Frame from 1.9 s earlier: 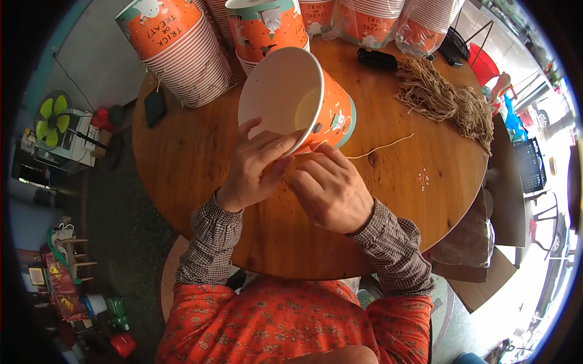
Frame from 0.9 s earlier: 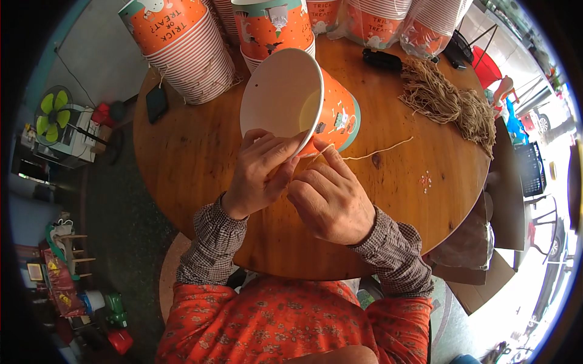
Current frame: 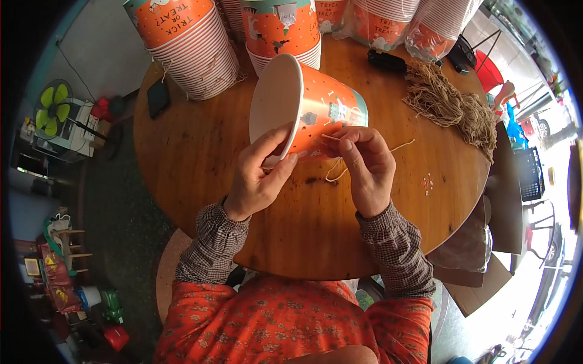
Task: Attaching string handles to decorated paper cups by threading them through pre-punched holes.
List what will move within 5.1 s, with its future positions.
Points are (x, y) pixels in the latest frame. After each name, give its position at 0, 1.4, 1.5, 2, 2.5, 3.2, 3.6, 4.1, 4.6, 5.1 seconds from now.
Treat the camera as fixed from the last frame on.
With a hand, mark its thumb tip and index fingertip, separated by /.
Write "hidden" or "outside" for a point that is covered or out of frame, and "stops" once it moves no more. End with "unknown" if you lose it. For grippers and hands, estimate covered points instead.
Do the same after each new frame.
orange Halloween paper cup: (306, 109) (276, 105) (275, 109) (257, 126) (246, 119) (289, 107) (284, 107) (282, 112) (277, 108) (286, 110)
piece of tan twine: (335, 175) (330, 180) (330, 180) (367, 159) (374, 156) (394, 154) (332, 158) (323, 156) stops
left hand: (291, 154)/(294, 120) (295, 165)/(314, 140) (296, 164)/(314, 141) (296, 157)/(302, 146) (280, 139)/(281, 134) (311, 146)/(332, 123) (303, 131)/(304, 118) (274, 156)/(271, 130) (283, 150)/(292, 132) (291, 154)/(290, 144)
right hand: (345, 142)/(343, 141) (325, 148)/(325, 142) (324, 146)/(324, 143) (308, 159)/(313, 159) (318, 158)/(320, 145) (333, 154)/(329, 147) (335, 152)/(336, 141) (326, 159)/(330, 150) (328, 155)/(329, 148) (324, 152)/(324, 145)

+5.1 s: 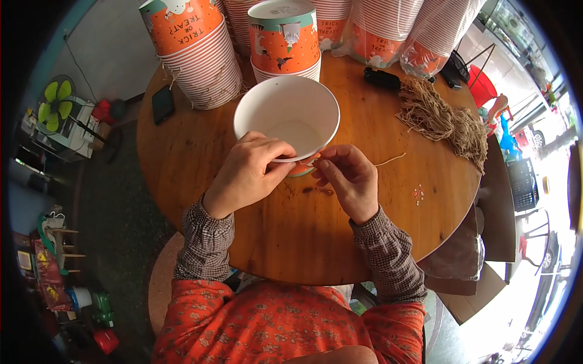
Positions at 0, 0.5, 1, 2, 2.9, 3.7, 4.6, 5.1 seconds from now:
orange Halloween paper cup: (288, 123) (290, 124) (301, 123) (320, 126) (321, 116) (307, 118) stops
piece of tan twine: (321, 162) (322, 156) (329, 157) (348, 176) (344, 172) (339, 171) (333, 172) (318, 147)
left hand: (291, 163)/(290, 154) (298, 154)/(292, 149) (314, 163)/(315, 153) (333, 158)/(329, 160) (335, 144)/(331, 140) (332, 135)/(331, 132) (311, 140)/(314, 137) (311, 139)/(311, 139)
right hand: (322, 163)/(321, 156) (322, 161)/(324, 151) (326, 160)/(325, 154) (361, 147)/(365, 140) (348, 162)/(349, 153) (338, 136)/(341, 131) (328, 144)/(330, 136) (323, 151)/(326, 144)

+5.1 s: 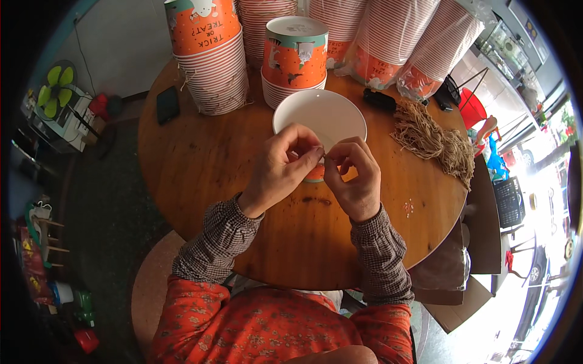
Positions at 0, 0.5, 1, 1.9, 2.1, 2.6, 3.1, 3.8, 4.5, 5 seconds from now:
piece of tan twine: (325, 158) (328, 158) (325, 159) (320, 184) (323, 186) (328, 186) (329, 180) (329, 185) (359, 152) (359, 146)
left hand: (320, 151)/(319, 150) (316, 154)/(320, 152) (321, 156)/(319, 156) (327, 161)/(326, 156) (326, 160)/(325, 155) (325, 161)/(330, 156) (327, 166)/(328, 165) (317, 152)/(322, 146) (308, 163)/(308, 159) (297, 153)/(306, 148)
right hand: (328, 162)/(333, 156) (331, 160)/(335, 155) (330, 159)/(332, 153) (333, 156)/(335, 152) (336, 155)/(337, 150) (346, 151)/(348, 144) (352, 144)/(355, 143) (336, 155)/(335, 149) (405, 140)/(408, 138) (399, 136)/(395, 134)

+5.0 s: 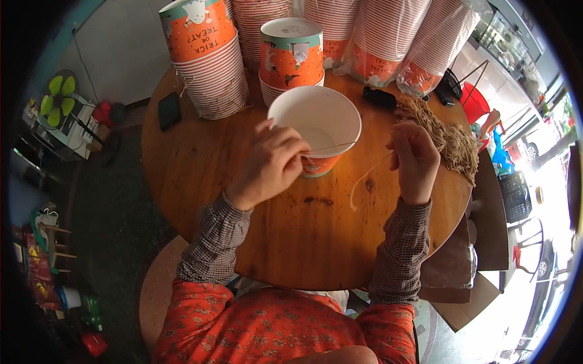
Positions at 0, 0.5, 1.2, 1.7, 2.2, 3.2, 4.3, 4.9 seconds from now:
orange Halloween paper cup: (315, 129) (326, 153) (333, 162) (333, 162) (333, 162) (333, 162) (319, 150) (313, 140)
piece of tan twine: (357, 144) (319, 152) (354, 157) (362, 142) (338, 157) (324, 167) (339, 145) (349, 141)
left hand: (295, 154)/(303, 148) (345, 184)/(348, 155) (338, 197)/(343, 186) (316, 160)/(317, 154) (326, 168)/(325, 161) (321, 167)/(315, 163) (303, 147)/(300, 138) (310, 157)/(307, 150)
right hand: (398, 132)/(394, 130) (367, 150)/(362, 141) (378, 151)/(375, 142) (388, 135)/(392, 123) (358, 151)/(358, 146) (332, 169)/(335, 163) (351, 149)/(354, 146) (353, 146)/(357, 144)

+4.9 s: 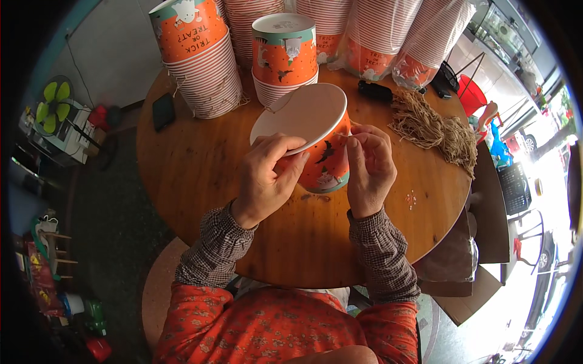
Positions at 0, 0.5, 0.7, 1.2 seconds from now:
orange Halloween paper cup: (308, 136) (299, 133) (291, 136) (280, 132)
piece of tan twine: (344, 136) (332, 141) (327, 143) (307, 154)
right hand: (349, 141)/(353, 139) (336, 145)/(341, 141) (330, 145)/(336, 133) (316, 159)/(317, 147)

